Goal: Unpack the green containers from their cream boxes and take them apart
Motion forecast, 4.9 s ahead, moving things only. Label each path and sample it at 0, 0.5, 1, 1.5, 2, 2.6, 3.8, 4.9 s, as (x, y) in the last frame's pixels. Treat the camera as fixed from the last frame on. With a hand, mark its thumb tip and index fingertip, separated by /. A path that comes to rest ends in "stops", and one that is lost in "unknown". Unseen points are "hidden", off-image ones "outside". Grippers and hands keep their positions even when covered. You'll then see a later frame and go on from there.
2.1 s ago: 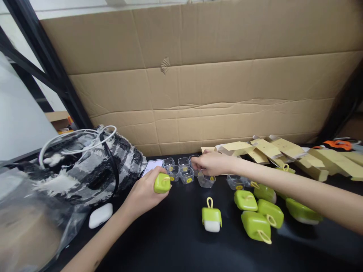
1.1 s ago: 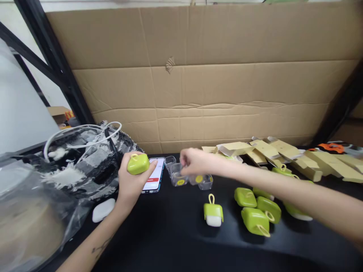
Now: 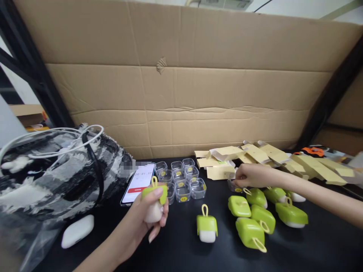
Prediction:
green container shell: (155, 194) (178, 203) (218, 192) (220, 206) (219, 227) (217, 236) (218, 203) hidden
pale pink roller: (153, 212) (162, 225) (178, 219) (188, 221) hidden hidden (184, 201) (184, 201)
yellow loop pin: (154, 182) (180, 190) (192, 197) (206, 205) (223, 214) (226, 234) (204, 221) (236, 182)
clear plastic cup: (235, 184) (211, 182) stops
left hand: (165, 186)/(165, 196) (180, 195)/(178, 208) (182, 228)/(183, 204) (200, 238)/(202, 205) (221, 229)/(203, 229) (222, 240)/(224, 235) (199, 221)/(204, 218) (180, 220)/(190, 207)
right hand: (233, 182)/(245, 188) (207, 179)/(205, 181) (224, 200)/(215, 185) (233, 220)/(223, 199) (235, 226)/(231, 215) (235, 230)/(246, 239) (223, 214)/(212, 198) (212, 239)/(191, 216)

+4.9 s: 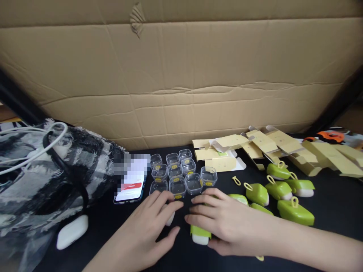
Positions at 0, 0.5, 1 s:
green container shell: (200, 230) (205, 253) (202, 257)
white roller: (200, 240) (196, 261) hidden
left hand: (172, 224)/(183, 210) (207, 264)/(200, 212) (203, 261)/(198, 210)
right hand: (206, 245)/(184, 221) outside/(191, 240) unknown

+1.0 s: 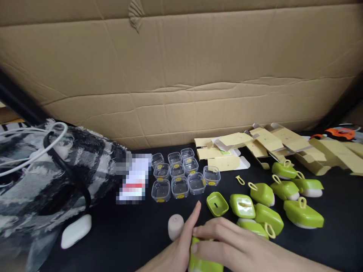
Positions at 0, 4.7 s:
green container shell: (205, 258) (227, 224)

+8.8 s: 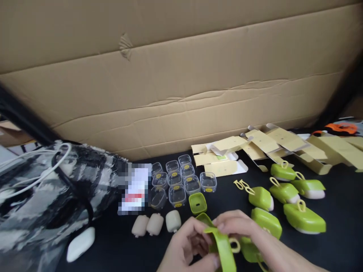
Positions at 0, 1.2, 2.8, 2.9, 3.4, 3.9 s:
green container shell: (222, 248) (212, 264) (214, 269) (213, 243) (224, 209) (218, 205)
yellow loop pin: (234, 245) (229, 264) hidden hidden (241, 188) (242, 188)
left hand: (221, 259)/(212, 243) outside/(215, 254) unknown
right hand: outside/(220, 232) (232, 265)/outside outside (248, 228)/(237, 226) (243, 195)/(236, 194) outside/(235, 236)

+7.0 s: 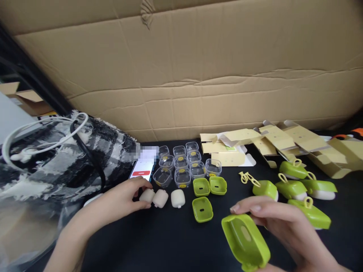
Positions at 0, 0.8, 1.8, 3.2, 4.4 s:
green container shell: hidden (217, 224) (229, 239) (222, 204) (222, 204)
green container shell: (268, 208) (268, 208) (268, 208) (268, 208) (224, 237)
beige roller: (147, 197) (142, 192) stops
yellow loop pin: hidden (232, 220) (217, 232) (250, 175) (244, 177)
left hand: (148, 200)/(151, 192) (220, 234)/(220, 216) (207, 233)/(214, 234) (210, 236)/(218, 214) (226, 269)/(216, 226)

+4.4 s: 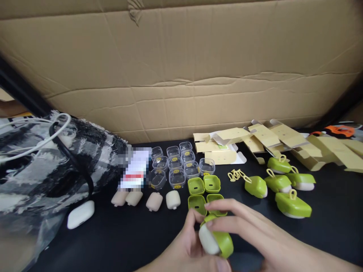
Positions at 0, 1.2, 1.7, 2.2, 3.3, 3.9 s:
green container shell: (220, 236) (238, 235) (271, 214) (243, 225) (221, 231) (229, 247)
white roller: (208, 240) (212, 249) (134, 216) stops
yellow loop pin: hidden hidden (267, 205) hidden (231, 231) hidden
left hand: (223, 267)/(212, 225) outside/(220, 218) (131, 227)/(134, 210) (186, 233)/(196, 233) (221, 237)/(223, 225) (224, 256)/(229, 223)
right hand: (229, 269)/(208, 231) (242, 251)/(228, 217) (278, 236)/(265, 193) (237, 245)/(235, 209) (228, 236)/(234, 230) (233, 243)/(229, 238)

